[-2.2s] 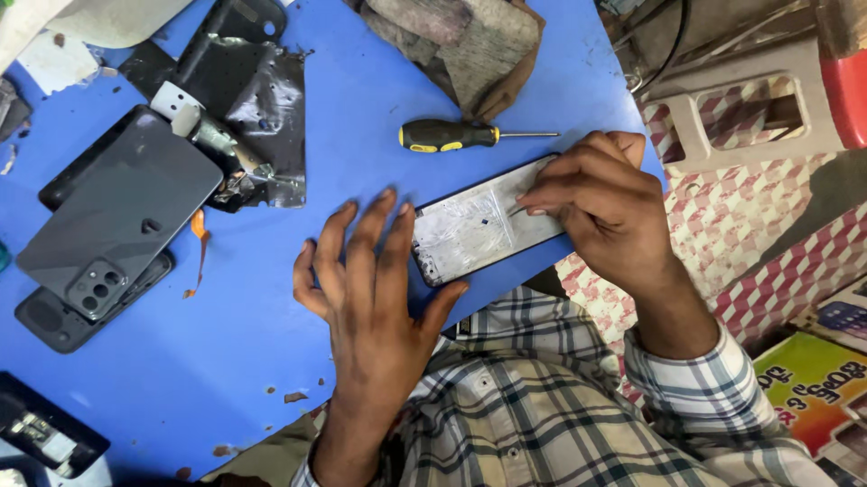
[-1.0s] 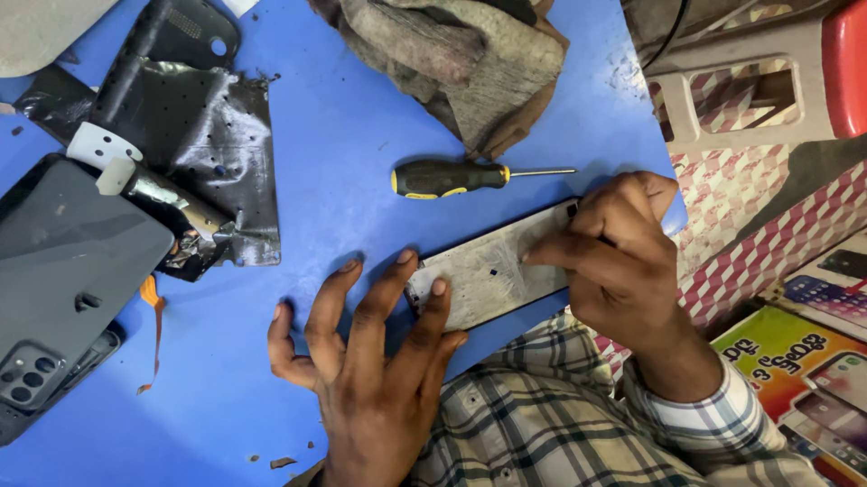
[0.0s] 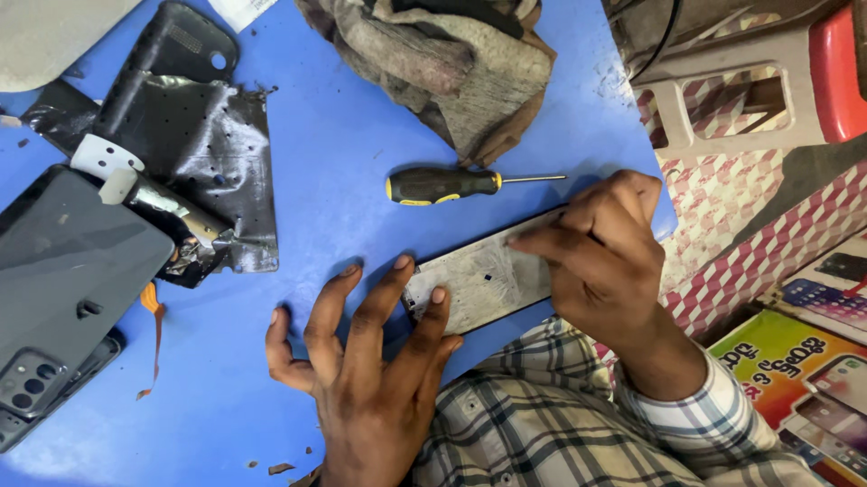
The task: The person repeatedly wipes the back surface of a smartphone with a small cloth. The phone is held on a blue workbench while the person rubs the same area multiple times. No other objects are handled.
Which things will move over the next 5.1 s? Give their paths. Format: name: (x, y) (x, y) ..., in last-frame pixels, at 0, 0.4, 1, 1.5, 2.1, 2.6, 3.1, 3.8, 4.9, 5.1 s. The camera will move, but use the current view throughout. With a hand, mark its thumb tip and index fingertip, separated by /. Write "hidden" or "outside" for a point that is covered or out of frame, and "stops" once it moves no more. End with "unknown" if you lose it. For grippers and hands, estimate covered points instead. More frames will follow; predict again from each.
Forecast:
smartphone body with exposed silver metal plate: (492, 273) (493, 275) (492, 278) (491, 275) (491, 274) (495, 276) (476, 286) (504, 281) stops
right hand: (548, 241)/(522, 238) (547, 247)/(517, 242) (549, 245)/(522, 238) (544, 245)/(514, 244) (540, 239)/(518, 238) (548, 242)/(526, 241) (558, 270)/(544, 268) (562, 241)/(534, 249) (560, 275)/(539, 282) (560, 270)/(541, 274)

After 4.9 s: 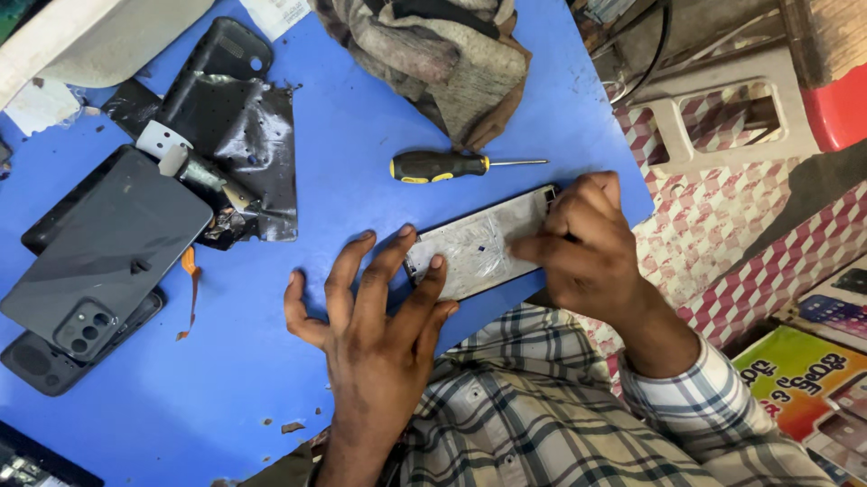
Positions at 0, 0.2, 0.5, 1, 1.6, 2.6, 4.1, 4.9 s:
right hand: (538, 246)/(517, 249) (537, 240)/(517, 241) (540, 239)/(515, 237) (534, 240)/(514, 238) (537, 250)/(516, 253) (526, 240)/(502, 245) (525, 230)/(497, 230) (515, 235)/(493, 241)

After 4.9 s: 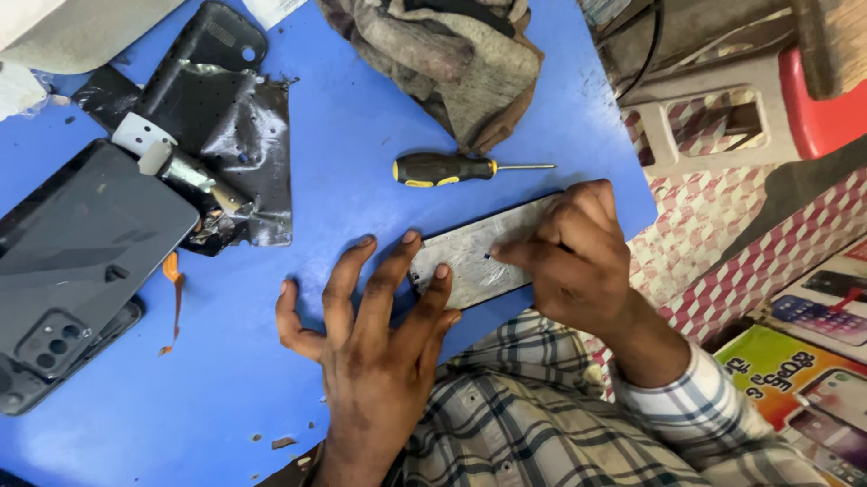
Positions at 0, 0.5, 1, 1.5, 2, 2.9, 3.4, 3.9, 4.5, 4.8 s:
left hand: (458, 318)/(446, 280) (456, 318)/(444, 282) (456, 320)/(445, 282) (458, 320)/(446, 284) (459, 321)/(449, 284) (461, 322)/(440, 285) (464, 326)/(418, 273) (470, 324)/(419, 274) (479, 325)/(412, 298) (476, 325)/(414, 298)
right hand: (522, 245)/(501, 251) (524, 248)/(501, 251) (522, 260)/(500, 261) (534, 251)/(508, 257) (539, 251)/(514, 257) (536, 289)/(508, 283) (546, 281)/(517, 262) (519, 284)/(504, 275) (497, 286)/(486, 272) (507, 290)/(486, 271)

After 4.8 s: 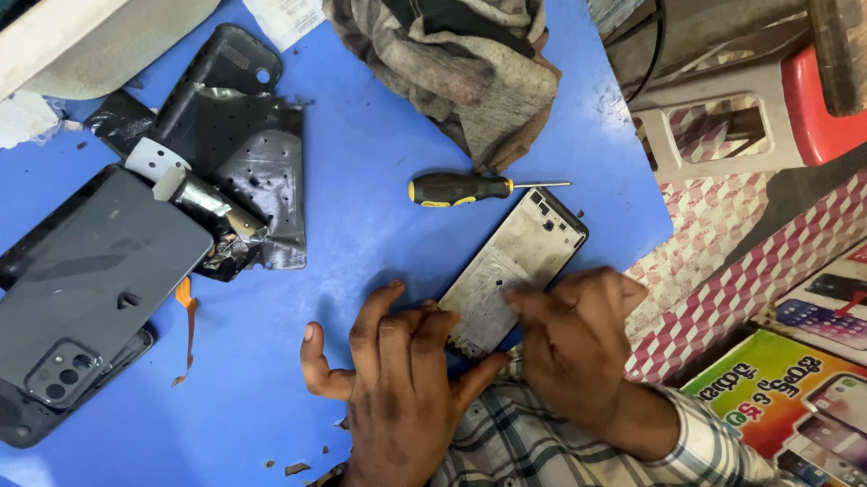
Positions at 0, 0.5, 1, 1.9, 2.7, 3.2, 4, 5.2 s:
smartphone body with exposed silver metal plate: (508, 273) (507, 273) (504, 274) (503, 273) (526, 293) (617, 352) (627, 415) (464, 383)
left hand: (503, 348)/(439, 321) (494, 358)/(435, 332) (493, 355)/(435, 343) (495, 354)/(442, 338) (499, 360)/(467, 314) (579, 410)/(590, 393) (577, 431)/(579, 427) (416, 376)/(360, 366)
right hand: (532, 311)/(513, 294) (521, 300)/(512, 291) (518, 314)/(500, 301) (532, 295)/(515, 280) (662, 227)/(679, 219) (785, 221)/(785, 226) (753, 257)/(738, 248) (543, 334)/(528, 340)

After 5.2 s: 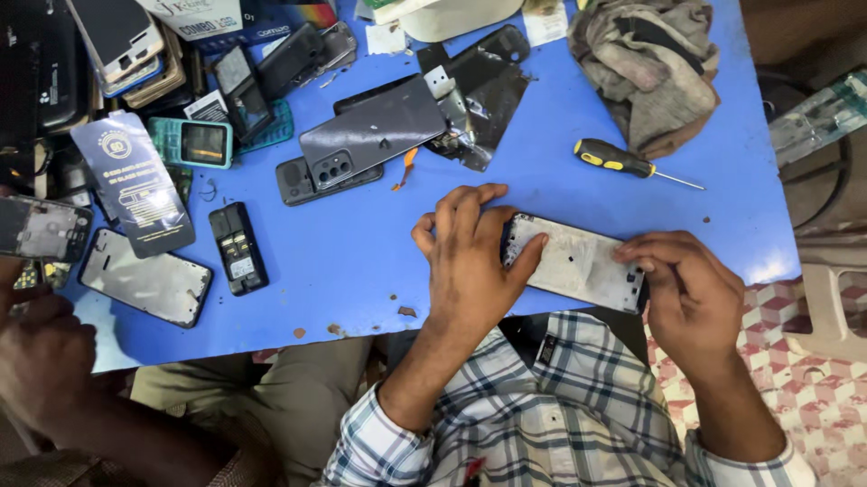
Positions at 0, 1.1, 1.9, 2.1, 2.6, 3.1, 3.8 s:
smartphone body with exposed silver metal plate: (573, 262) (579, 249) (596, 240) (586, 235) (586, 226) (593, 235) (588, 246)
left hand: (541, 243)/(510, 214) (539, 238)/(519, 206) (543, 233)/(534, 223) (545, 236)/(537, 225) (551, 248)/(548, 222) (563, 258)/(551, 213) (568, 273)/(554, 231)
right hand: (650, 253)/(637, 252) (660, 227)/(654, 225) (666, 227)/(665, 215) (657, 223)/(660, 216) (729, 282)/(727, 276) (703, 439)/(705, 441) (741, 340)/(738, 342)

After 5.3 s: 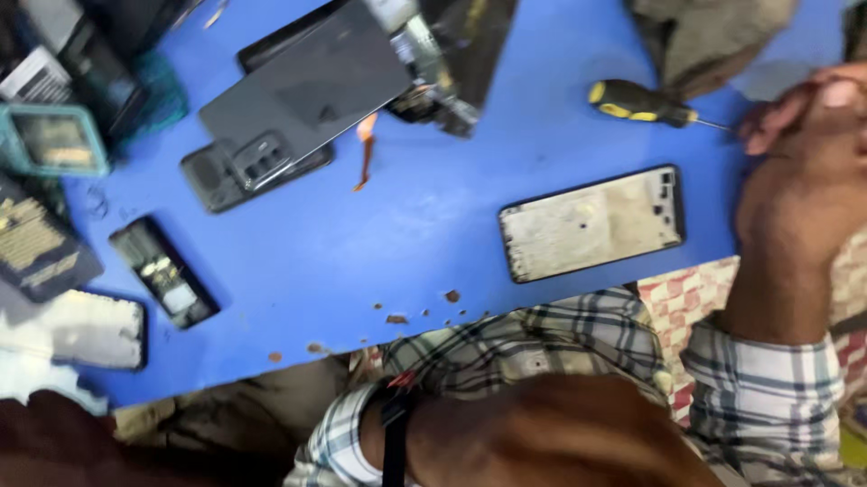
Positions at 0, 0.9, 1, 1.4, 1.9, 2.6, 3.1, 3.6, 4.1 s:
smartphone body with exposed silver metal plate: (591, 223) (591, 223) (591, 223) (610, 226) (605, 227) (600, 221) stops
left hand: outside/(591, 435) (551, 273)/(490, 202) (556, 271)/(503, 193) (584, 287)/(555, 194) (580, 278)/(557, 202) (579, 272)/(566, 219) stops
right hand: (828, 105)/(803, 99) (865, 95)/(853, 102) outside/(858, 116) (717, 207)/(724, 210) (642, 194)/(636, 186) (656, 190)/(633, 179) stops

